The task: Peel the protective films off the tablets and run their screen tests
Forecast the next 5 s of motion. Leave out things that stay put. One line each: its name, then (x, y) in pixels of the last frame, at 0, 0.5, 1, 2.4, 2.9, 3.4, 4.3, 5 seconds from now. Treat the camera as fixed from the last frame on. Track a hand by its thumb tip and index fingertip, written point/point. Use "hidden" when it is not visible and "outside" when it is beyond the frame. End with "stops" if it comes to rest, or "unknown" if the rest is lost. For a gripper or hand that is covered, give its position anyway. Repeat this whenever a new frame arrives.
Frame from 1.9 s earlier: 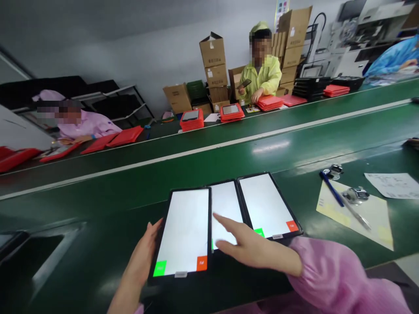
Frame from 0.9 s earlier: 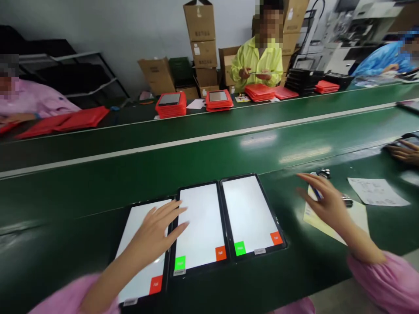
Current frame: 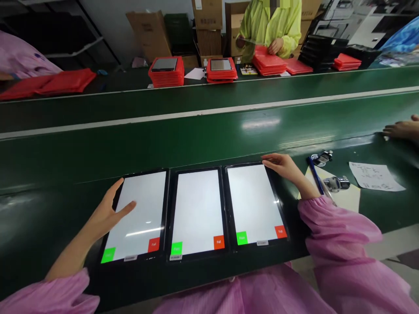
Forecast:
clear protective film: hidden (255, 202) (246, 222) hidden (151, 239) (190, 197) (188, 161) hidden
right hand: (263, 161)/(259, 160) (261, 174)/(262, 178) (290, 263)/(269, 256) (266, 214)/(262, 206) (212, 266)/(198, 266) (196, 182)/(196, 184) (202, 155)/(208, 155) (160, 253)/(167, 251)

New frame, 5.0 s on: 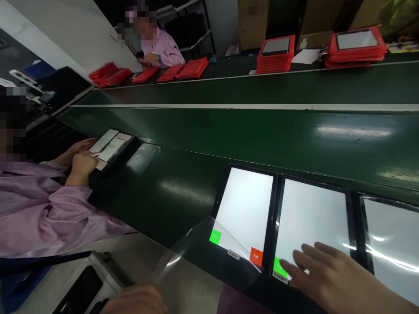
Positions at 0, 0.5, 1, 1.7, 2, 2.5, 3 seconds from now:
clear protective film: (244, 215) (243, 211) (256, 161) (252, 169) (246, 185) (241, 209) hidden
right hand: (298, 278)/(286, 268) (247, 267)/(250, 260) (267, 150)/(271, 153) (272, 180)/(276, 178) (268, 198)/(269, 198) (292, 302)/(274, 277) outside

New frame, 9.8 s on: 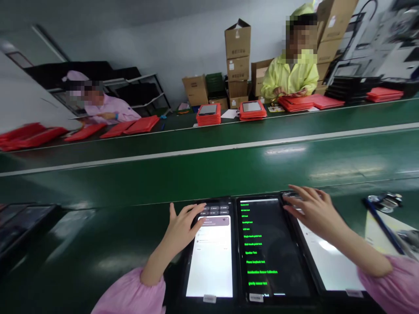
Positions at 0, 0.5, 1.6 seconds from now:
left hand: (202, 217)/(205, 206) (202, 217)/(205, 205) (227, 226)/(228, 216)
right hand: (286, 207)/(282, 198) (249, 218)/(250, 217) (277, 203)/(271, 195)

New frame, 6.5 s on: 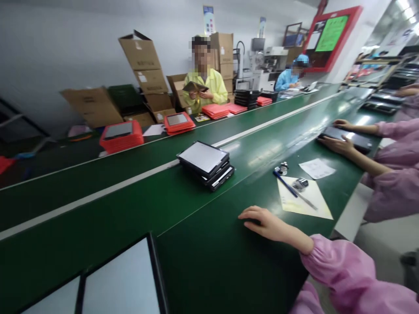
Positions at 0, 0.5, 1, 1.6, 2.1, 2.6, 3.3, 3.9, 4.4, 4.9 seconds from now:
black tablet: hidden hidden (178, 276) (181, 287) (185, 278) stops
black tablet: hidden (224, 245) (232, 236) (238, 230) (235, 231) (234, 229) (239, 233) stops
clear protective film: hidden (232, 234) (232, 234) (232, 234) (232, 234) (233, 227) (235, 226) (216, 199) (223, 200) (219, 197)
right hand: (249, 220)/(241, 216) (303, 185)/(300, 177) (242, 209)/(245, 217) (247, 204)/(245, 202) (247, 289)/(242, 294) (245, 268)/(241, 272) (247, 284)/(242, 289) (274, 253)/(264, 223) (278, 256)/(263, 227) (247, 212)/(244, 192)

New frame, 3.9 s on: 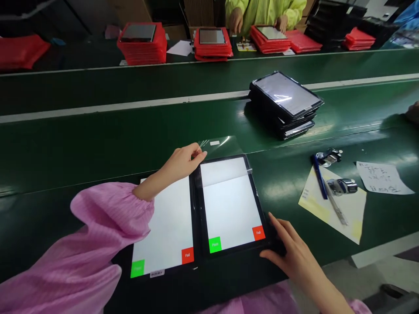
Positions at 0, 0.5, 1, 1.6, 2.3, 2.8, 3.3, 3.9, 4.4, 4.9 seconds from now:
clear protective film: (223, 160) (231, 164) (227, 158) (224, 156) (220, 147) (236, 215) (226, 259) (232, 273) (229, 239) hidden
left hand: (204, 150)/(196, 157) (212, 157)/(203, 163) (208, 152)/(204, 159) (202, 150)/(199, 158) (196, 145)/(195, 153) (198, 294)/(205, 237) unknown
right hand: (265, 245)/(269, 211) (268, 249)/(266, 215) (253, 190)/(259, 165) (259, 188)/(265, 167) (262, 206)/(263, 182) (230, 190)/(243, 202) (259, 284)/(244, 267) (261, 290)/(253, 274) (261, 246)/(259, 240) (206, 174)/(202, 162)

